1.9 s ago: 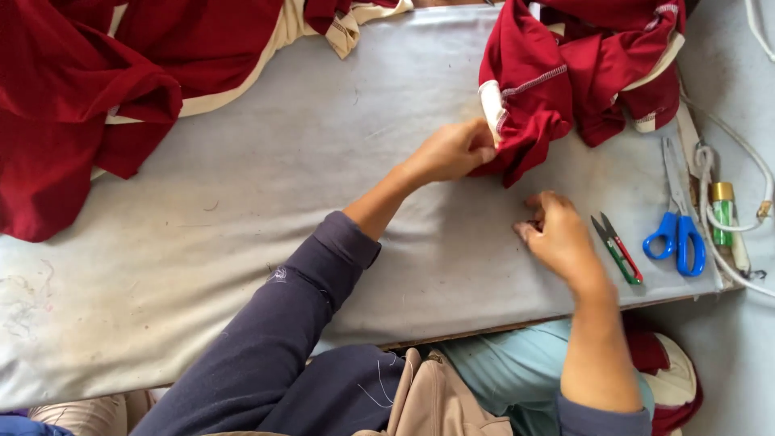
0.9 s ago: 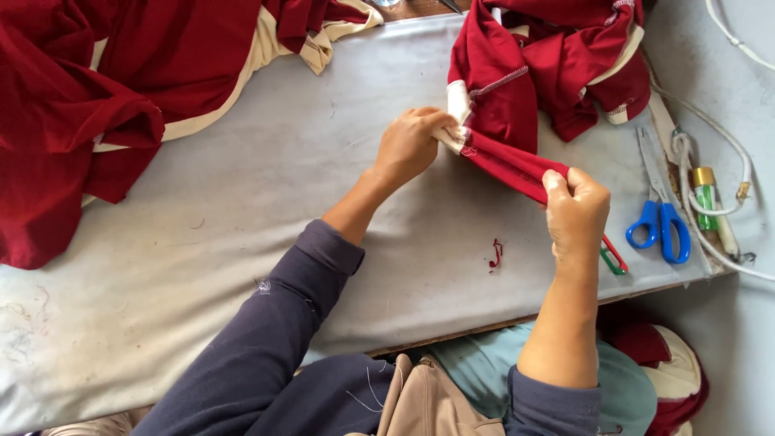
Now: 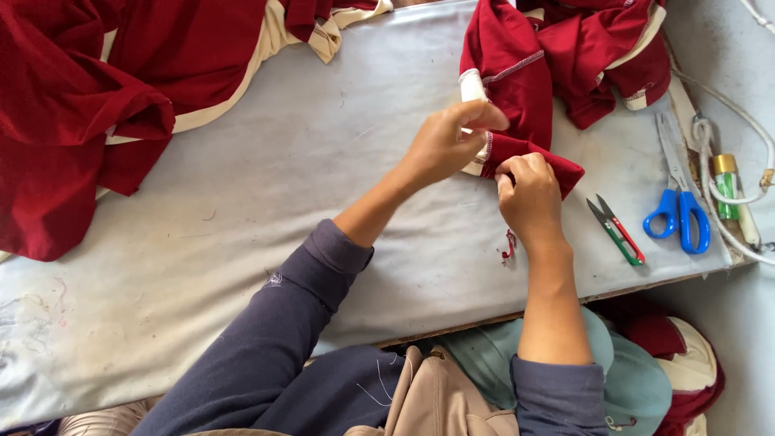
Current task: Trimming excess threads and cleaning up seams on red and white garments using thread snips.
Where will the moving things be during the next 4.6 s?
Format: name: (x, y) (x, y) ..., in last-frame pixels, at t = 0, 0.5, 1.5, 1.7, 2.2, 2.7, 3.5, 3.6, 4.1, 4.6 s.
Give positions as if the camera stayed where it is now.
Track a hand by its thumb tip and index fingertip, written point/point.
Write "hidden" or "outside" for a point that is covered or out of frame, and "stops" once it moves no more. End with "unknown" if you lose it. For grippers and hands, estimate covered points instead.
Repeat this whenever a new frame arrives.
red garment with cream trim: (545, 75) (547, 70) (555, 70) (554, 67) (558, 71) stops
red and green thread snips: (618, 231) (618, 231) (620, 193) (596, 177) (575, 170) (595, 164) (601, 163) (603, 163) (594, 164) (594, 164)
left hand: (484, 133)/(503, 121) (517, 171)/(516, 169) (487, 113)/(500, 118) (508, 136)/(515, 133) (535, 159)/(536, 137) (509, 163)/(516, 130) (518, 196)/(522, 151) (511, 195)/(522, 155) (519, 173)/(523, 149) (514, 174)/(524, 163)
right hand: (505, 175)/(504, 172) (539, 159)/(535, 157) (617, 203)/(624, 207) (563, 169)/(576, 166) (552, 162)/(546, 166) (565, 160)/(553, 165) (571, 158)/(561, 164) (573, 157)/(563, 163) (566, 159)/(556, 164) (565, 157)/(554, 163)

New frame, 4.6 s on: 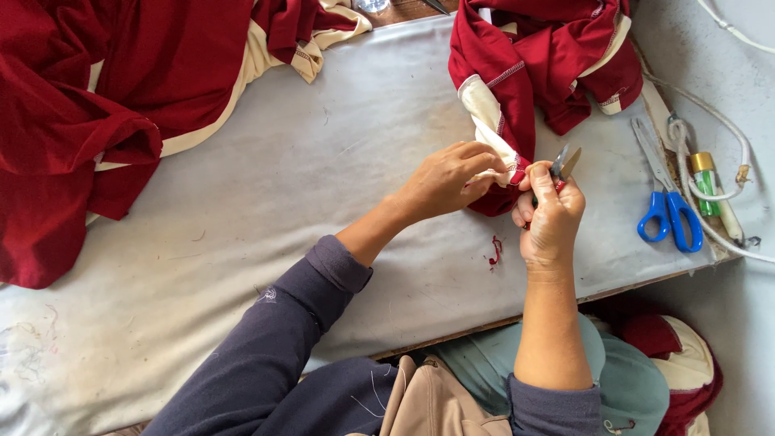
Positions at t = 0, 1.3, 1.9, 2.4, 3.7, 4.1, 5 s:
red and green thread snips: (562, 170) (535, 175) (540, 169) (512, 194) (500, 201) (523, 191) (524, 192)
left hand: (494, 182)/(503, 170) (494, 166)/(496, 167) (488, 154)/(489, 151) (487, 145)/(486, 139) (471, 137)/(473, 135) (497, 158)/(490, 148) (493, 172)/(496, 158)
right hand: (541, 163)/(532, 170) (515, 170)/(513, 174) (521, 165)/(522, 160) (493, 174)/(496, 162) (483, 186)/(475, 199) (503, 176)/(497, 191) (509, 186)/(494, 198)

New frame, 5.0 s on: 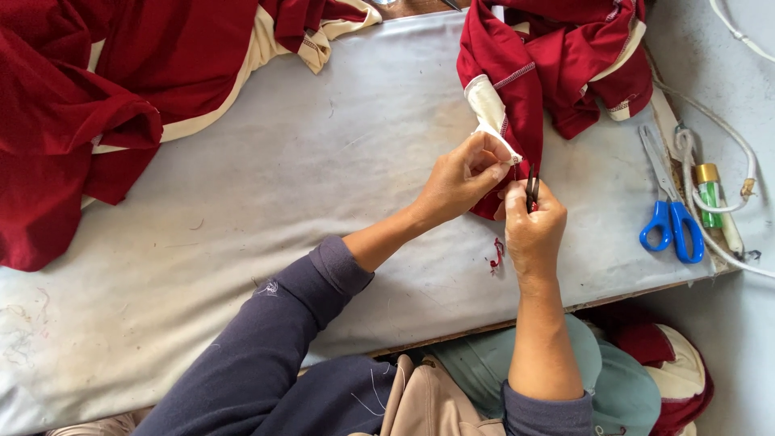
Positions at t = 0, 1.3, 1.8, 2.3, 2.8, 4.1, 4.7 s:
red and green thread snips: (532, 194) (544, 191) (534, 191) (525, 190) (525, 187) (540, 191) (550, 190)
left hand: (501, 172)/(506, 158) (509, 176)/(515, 162) (496, 161)/(501, 148) (496, 157)/(499, 145) (499, 164)/(504, 152) stops
right hand: (516, 187)/(501, 198) (530, 179)/(527, 186) (533, 177)/(513, 185) (507, 183)/(517, 186) (517, 181)/(515, 190) (527, 178)/(525, 186) (511, 178)/(523, 177)

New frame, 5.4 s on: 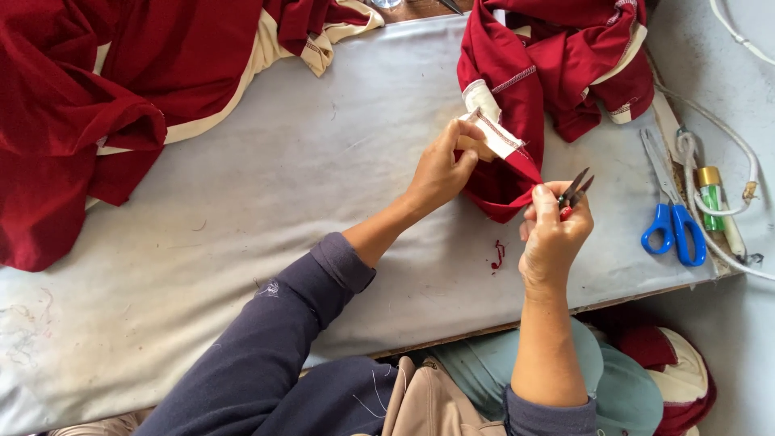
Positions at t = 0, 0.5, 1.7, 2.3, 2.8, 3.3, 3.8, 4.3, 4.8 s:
red garment with cream trim: (540, 85) (538, 83) (551, 92) (554, 110) (558, 119) (561, 119) (558, 111) stops
red and green thread snips: (572, 196) (561, 202) (559, 185) (551, 166) (618, 189) (540, 202) (544, 190) (505, 207) (529, 197)
left hand: (481, 151)/(488, 132) (462, 126)/(464, 115) (522, 223)/(519, 213) (498, 205)/(491, 181) (457, 140)/(460, 128) (481, 172)/(443, 182) (501, 174)/(470, 200) (499, 162)/(496, 166) (498, 151)/(496, 157)
right hand: (540, 185)/(539, 191) (529, 197)/(525, 202) (534, 168)/(527, 178) (547, 185)/(551, 175) (579, 187)/(606, 174) (525, 191)/(525, 186) (524, 186)/(518, 183) (489, 208)/(484, 215) (511, 192)/(522, 192)

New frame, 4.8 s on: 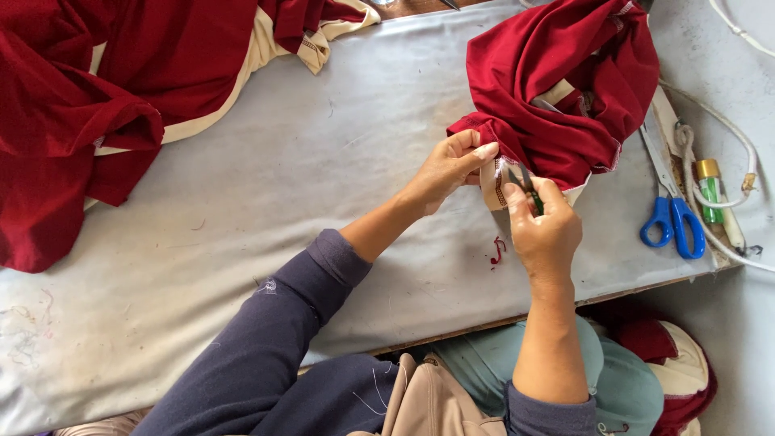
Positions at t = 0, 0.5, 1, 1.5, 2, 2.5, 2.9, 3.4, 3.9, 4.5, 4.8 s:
red and green thread snips: (528, 191) (522, 192) (500, 213) (526, 199) (524, 199) (522, 199) (524, 200) (511, 223) (507, 216) (503, 208) (501, 205)
left hand: (496, 146)/(494, 151) (501, 156)/(498, 158) (497, 150)/(494, 149) (498, 156)/(497, 155) (503, 158)/(501, 158) (508, 167)/(507, 165) (507, 164)/(505, 166) (498, 160)/(496, 159) (495, 161)/(493, 163) (501, 164)/(498, 166) (503, 167)/(500, 168)
right hand: (509, 186)/(521, 186) (506, 187)/(519, 186) (478, 215)/(491, 206) (504, 198)/(520, 193) (506, 200)/(523, 196) (507, 198)/(522, 196) (508, 195)/(519, 200) (489, 223)/(486, 227) (473, 235)/(474, 246) (454, 229)/(455, 235) (475, 200)/(502, 193)

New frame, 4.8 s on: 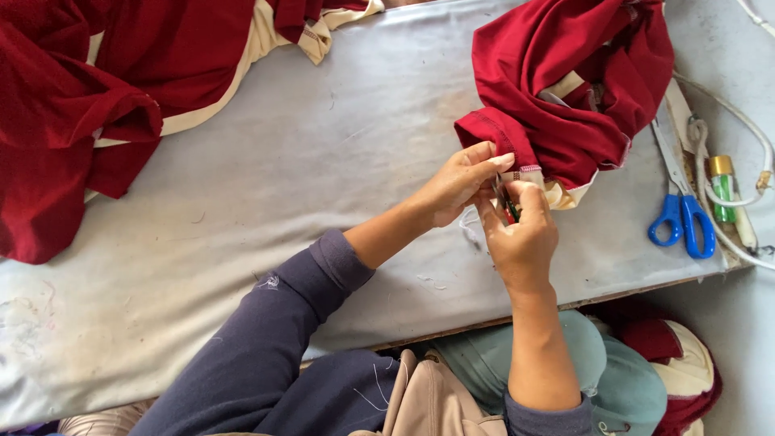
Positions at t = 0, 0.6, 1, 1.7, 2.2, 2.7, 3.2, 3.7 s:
red and green thread snips: (506, 201) (551, 196) (559, 187) (569, 194) (577, 194) (616, 206) (623, 214) (622, 204)
left hand: (508, 162)/(505, 163) (526, 181)/(525, 167) (480, 149)/(472, 126) (499, 173)/(499, 131) (461, 107)/(467, 100) (465, 117)/(461, 129) (481, 116)/(498, 119) (481, 127)/(482, 132)
right hand: (479, 196)/(507, 189) (535, 195)/(538, 187) (532, 188)/(532, 188) (543, 202)/(548, 191) (557, 204)/(570, 202) (612, 192)/(593, 194) (617, 198)/(611, 221) (628, 185)/(628, 187)

